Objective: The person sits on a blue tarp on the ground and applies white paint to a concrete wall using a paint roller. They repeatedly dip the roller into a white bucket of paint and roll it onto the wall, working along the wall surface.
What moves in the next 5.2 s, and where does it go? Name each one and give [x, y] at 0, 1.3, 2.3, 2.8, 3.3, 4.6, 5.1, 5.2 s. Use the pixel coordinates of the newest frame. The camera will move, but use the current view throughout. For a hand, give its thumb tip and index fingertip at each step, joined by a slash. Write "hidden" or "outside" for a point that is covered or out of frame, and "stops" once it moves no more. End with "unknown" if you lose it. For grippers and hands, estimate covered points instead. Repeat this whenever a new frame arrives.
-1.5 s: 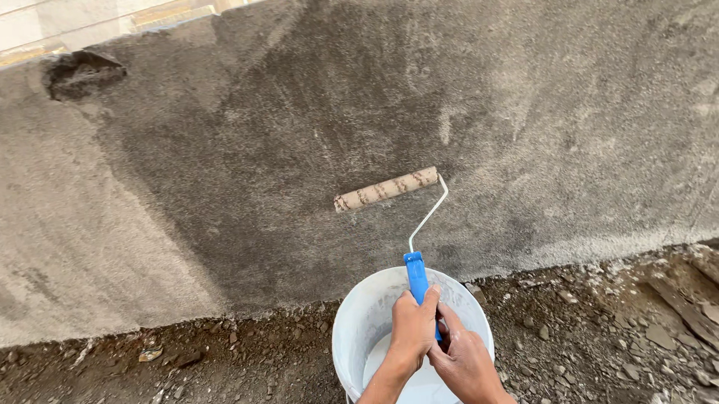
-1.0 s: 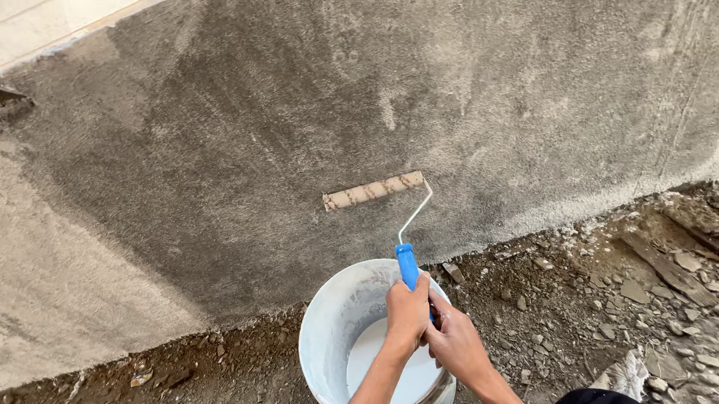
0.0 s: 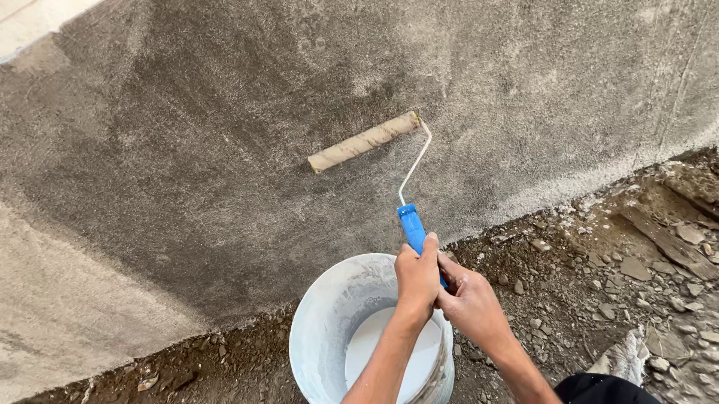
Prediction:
paint roller with blue handle: [415, 166] [418, 151] [454, 140] [357, 145] [440, 142] [456, 157] [309, 204] [277, 215]
left hand: [431, 236]/[431, 253] [441, 224]/[438, 242] [540, 187]/[538, 204] [431, 204]/[427, 209] [522, 199]/[511, 207] [527, 226]/[514, 241] [378, 260]/[380, 271] [347, 266]/[360, 271]
right hand: [429, 282]/[428, 250] [439, 268]/[438, 236] [547, 228]/[549, 197] [446, 243]/[444, 210] [529, 237]/[531, 205] [527, 258]/[537, 249] [405, 289]/[402, 247] [385, 290]/[377, 246]

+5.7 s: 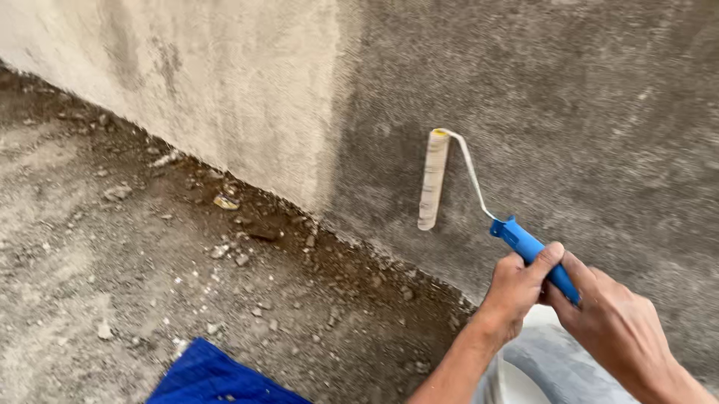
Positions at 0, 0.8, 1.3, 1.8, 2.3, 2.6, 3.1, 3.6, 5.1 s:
paint roller with blue handle: [474, 182] [432, 177] [426, 170] [379, 168] [598, 202] [653, 215] [598, 195] [535, 108] [699, 213]
left hand: [553, 248]/[556, 267] [508, 230]/[511, 247] [495, 222]/[496, 237] [442, 210]/[448, 223] [678, 344]/[642, 335] [698, 372]/[645, 357] [633, 327]/[595, 321] [561, 248]/[524, 217] outside/[640, 332]
right hand: [540, 288]/[561, 254] [506, 273]/[514, 249] [494, 266]/[501, 244] [454, 246]/[457, 233] [644, 370]/[656, 358] [641, 389]/[659, 370] [602, 352]/[616, 356] [530, 243]/[542, 239] [673, 367]/[663, 362]

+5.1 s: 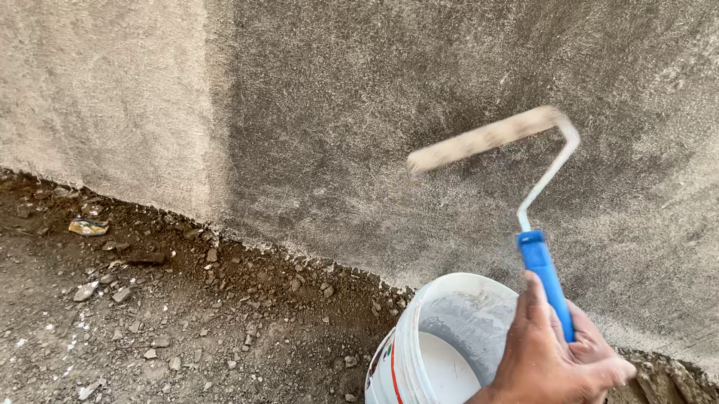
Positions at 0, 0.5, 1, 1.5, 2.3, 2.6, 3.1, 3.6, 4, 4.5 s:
paint roller with blue handle: [547, 177] [562, 171] [586, 75] [577, 73] [634, 194] [683, 125] [578, 199] [576, 197] [638, 52] [590, 114]
left hand: [619, 377]/[519, 283] [604, 344]/[523, 266] [597, 318]/[525, 235] [579, 300]/[512, 231] [637, 371]/[583, 297] [636, 389]/[593, 308] [575, 329]/[517, 301] [612, 348]/[552, 304] [609, 333]/[557, 267] [604, 331]/[542, 277]
right hand: [542, 303]/[535, 301] [545, 287]/[532, 289] [535, 193]/[559, 157] [527, 192]/[553, 148] [600, 284]/[622, 260] [616, 209]/[653, 171] [524, 281]/[562, 244] [532, 291]/[569, 257] [565, 177]/[622, 119] [544, 233]/[585, 181]

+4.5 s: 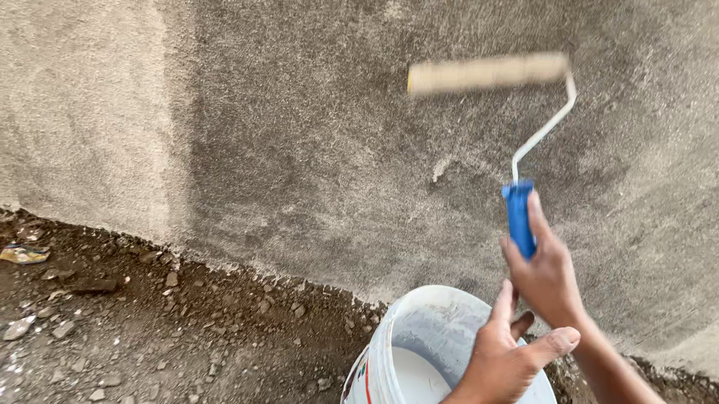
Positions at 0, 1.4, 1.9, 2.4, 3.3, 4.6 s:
paint roller with blue handle: [543, 132] [518, 192] [385, 129] [251, 143] [415, 168] [406, 157]
left hand: [566, 337]/[508, 286] [590, 372]/[509, 314] [490, 271]/[438, 224] [361, 224]/[333, 202] [534, 309]/[473, 250] [509, 284]/[451, 241]
right hand: [508, 244]/[541, 194] [516, 308]/[538, 267] [440, 244]/[434, 199] [341, 220]/[315, 185] [485, 285]/[468, 236] [471, 265]/[457, 223]

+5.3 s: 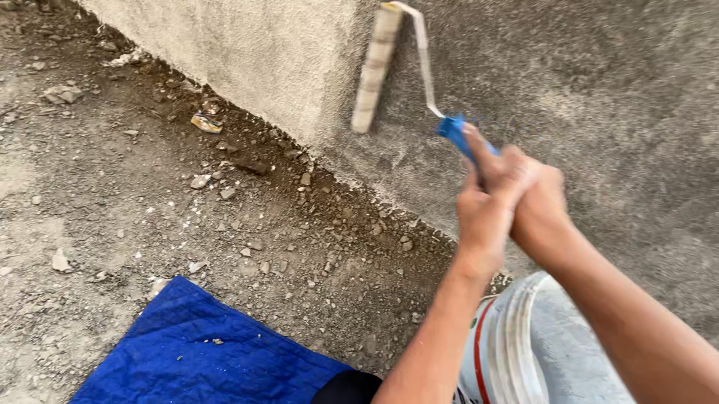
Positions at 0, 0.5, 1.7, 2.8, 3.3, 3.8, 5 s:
paint roller with blue handle: [426, 65] [382, 82] [442, 123] [600, 43] [695, 146] outside outside
left hand: [521, 169]/[467, 153] [472, 172]/[463, 169] [560, 220]/[541, 216] [660, 228]/[595, 166] outside/[709, 287] outside outside
right hand: [488, 178]/[469, 130] [446, 183]/[428, 138] [512, 222]/[496, 178] [599, 183]/[630, 125] [688, 311]/[713, 250] outside outside

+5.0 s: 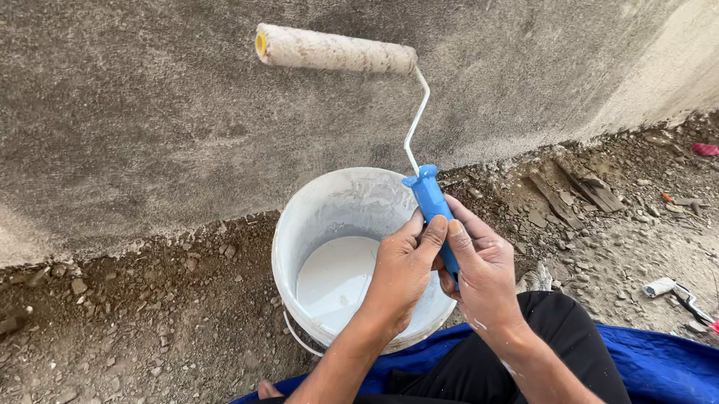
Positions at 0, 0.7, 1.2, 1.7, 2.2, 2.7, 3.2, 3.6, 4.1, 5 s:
left hand: [442, 219]/[456, 221] [450, 230]/[449, 227] [459, 246]/[449, 244] [458, 246]/[447, 242] [458, 248]/[446, 250] [460, 250]/[449, 248] [462, 250]/[447, 252] [460, 253]/[442, 255] stops
right hand: [454, 226]/[442, 200] [446, 228]/[442, 201] [446, 252]/[452, 221] [446, 253]/[456, 219] [446, 253]/[456, 221] [448, 256]/[458, 222] stops

